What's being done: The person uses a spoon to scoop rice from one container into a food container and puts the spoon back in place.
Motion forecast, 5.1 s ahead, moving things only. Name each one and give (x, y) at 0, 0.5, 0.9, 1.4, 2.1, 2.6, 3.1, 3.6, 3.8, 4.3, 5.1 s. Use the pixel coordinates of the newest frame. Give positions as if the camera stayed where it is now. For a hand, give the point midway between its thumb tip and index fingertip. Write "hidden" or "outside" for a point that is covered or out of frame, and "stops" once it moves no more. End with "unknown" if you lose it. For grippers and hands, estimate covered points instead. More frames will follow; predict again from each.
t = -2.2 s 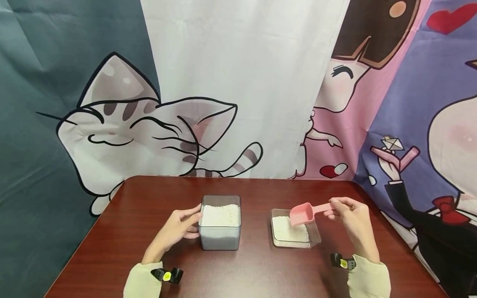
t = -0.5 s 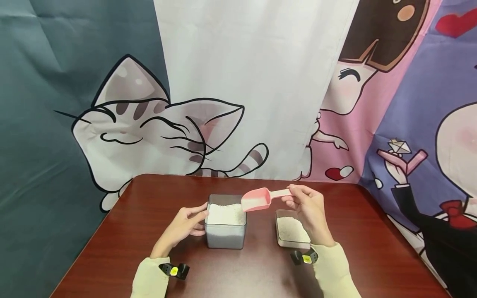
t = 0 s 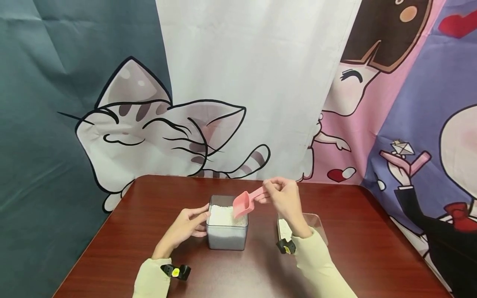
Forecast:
pink plastic scoop: (247, 202) (238, 210) (235, 212) (234, 212) (231, 211) (234, 209) (238, 207) (249, 203) (253, 202) (271, 202) (311, 205)
right hand: (263, 184) (247, 192) (242, 198) (245, 201) (255, 202) (258, 202) (263, 199) (275, 196) (279, 194) (297, 196) (340, 201)

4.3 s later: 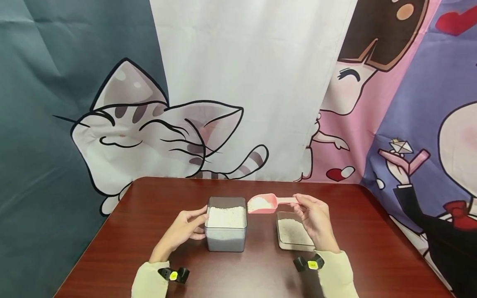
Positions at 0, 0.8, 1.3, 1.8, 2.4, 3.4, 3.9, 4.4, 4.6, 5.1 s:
pink plastic scoop: (269, 203) (309, 206) (321, 214) (325, 218) (326, 219) (299, 208) (267, 202) (244, 206) (240, 207) (233, 213)
right hand: (295, 197) (339, 201) (349, 206) (353, 210) (349, 208) (326, 199) (293, 192) (261, 190) (254, 192) (243, 199)

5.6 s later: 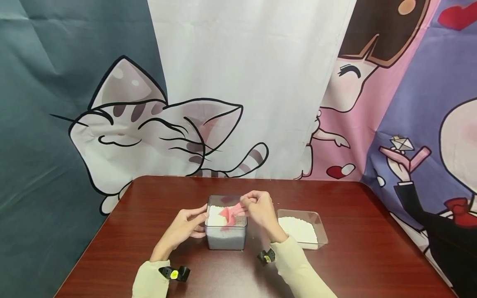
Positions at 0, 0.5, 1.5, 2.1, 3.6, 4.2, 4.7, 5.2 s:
pink plastic scoop: (231, 213) (232, 212) (232, 210) (238, 207) (304, 206) (321, 215) stops
right hand: (241, 201) (244, 200) (256, 200) (263, 197) (333, 199) (348, 207) (348, 206) (342, 204)

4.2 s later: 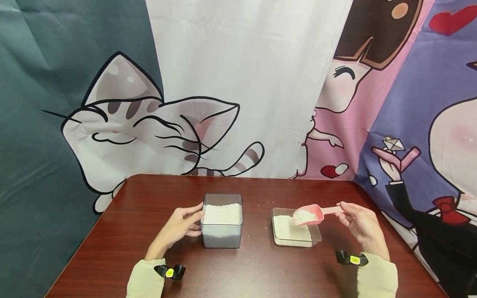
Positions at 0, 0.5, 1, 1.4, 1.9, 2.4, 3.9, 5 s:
pink plastic scoop: (315, 214) (316, 215) (317, 215) (311, 210) (277, 200) (243, 200) (229, 210) (228, 208)
right hand: (342, 205) (341, 205) (336, 202) (337, 198) (304, 189) (262, 184) (240, 196) (253, 199)

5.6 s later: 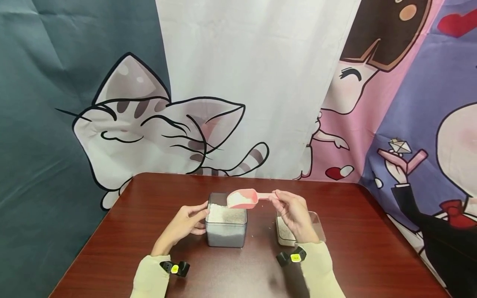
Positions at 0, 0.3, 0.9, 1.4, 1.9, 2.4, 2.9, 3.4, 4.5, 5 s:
pink plastic scoop: (250, 198) (263, 197) (293, 199) (313, 206) (324, 214) (323, 219) (322, 217) (313, 207) (240, 199) (234, 208)
right hand: (275, 193) (290, 192) (323, 194) (342, 201) (353, 207) (349, 208) (342, 205) (340, 198) (254, 184) (244, 194)

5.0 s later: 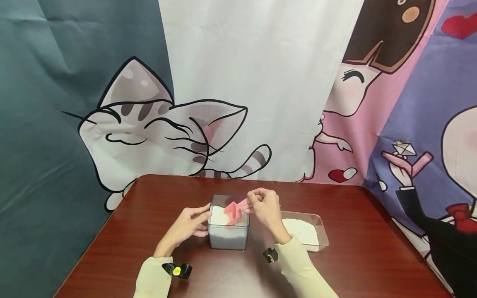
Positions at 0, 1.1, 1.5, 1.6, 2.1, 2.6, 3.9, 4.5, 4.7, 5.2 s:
pink plastic scoop: (236, 210) (230, 211) (232, 209) (234, 209) (237, 207) (253, 202) (314, 206) (318, 215) (316, 216) (314, 216)
right hand: (246, 196) (251, 200) (257, 200) (258, 200) (261, 198) (279, 194) (344, 201) (345, 205) (341, 206) (337, 204)

